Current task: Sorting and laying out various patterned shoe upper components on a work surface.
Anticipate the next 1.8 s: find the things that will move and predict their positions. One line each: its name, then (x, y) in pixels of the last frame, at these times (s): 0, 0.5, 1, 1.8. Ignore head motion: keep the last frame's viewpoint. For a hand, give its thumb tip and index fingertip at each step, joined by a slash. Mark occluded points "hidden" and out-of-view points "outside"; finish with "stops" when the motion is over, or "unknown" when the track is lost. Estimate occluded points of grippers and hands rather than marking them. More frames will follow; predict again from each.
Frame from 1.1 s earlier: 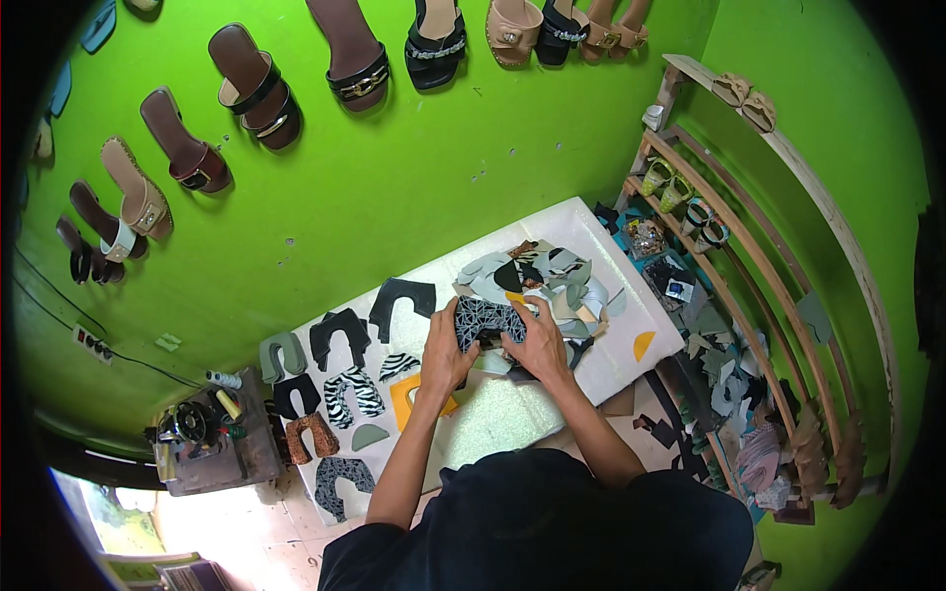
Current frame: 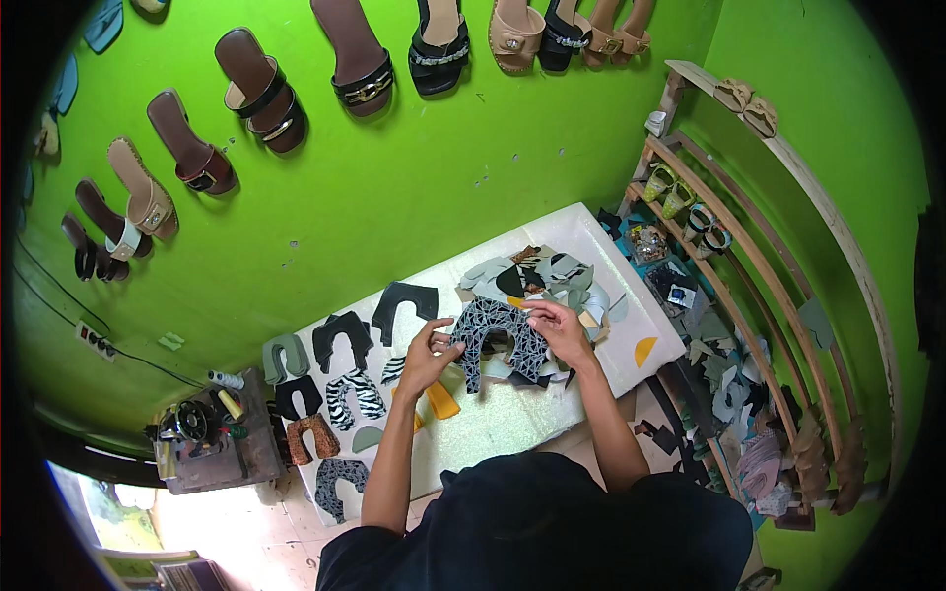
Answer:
black and white patterned shoe upper: (495, 321) (473, 337) (414, 399) (332, 479)
left hand: (462, 352)/(451, 323) (441, 365)/(434, 352) (396, 435)/(391, 426) (331, 509)/(320, 497)
right hand: (529, 324)/(523, 309) (521, 339)/(514, 328) (469, 390)/(456, 387) (374, 472)/(360, 467)

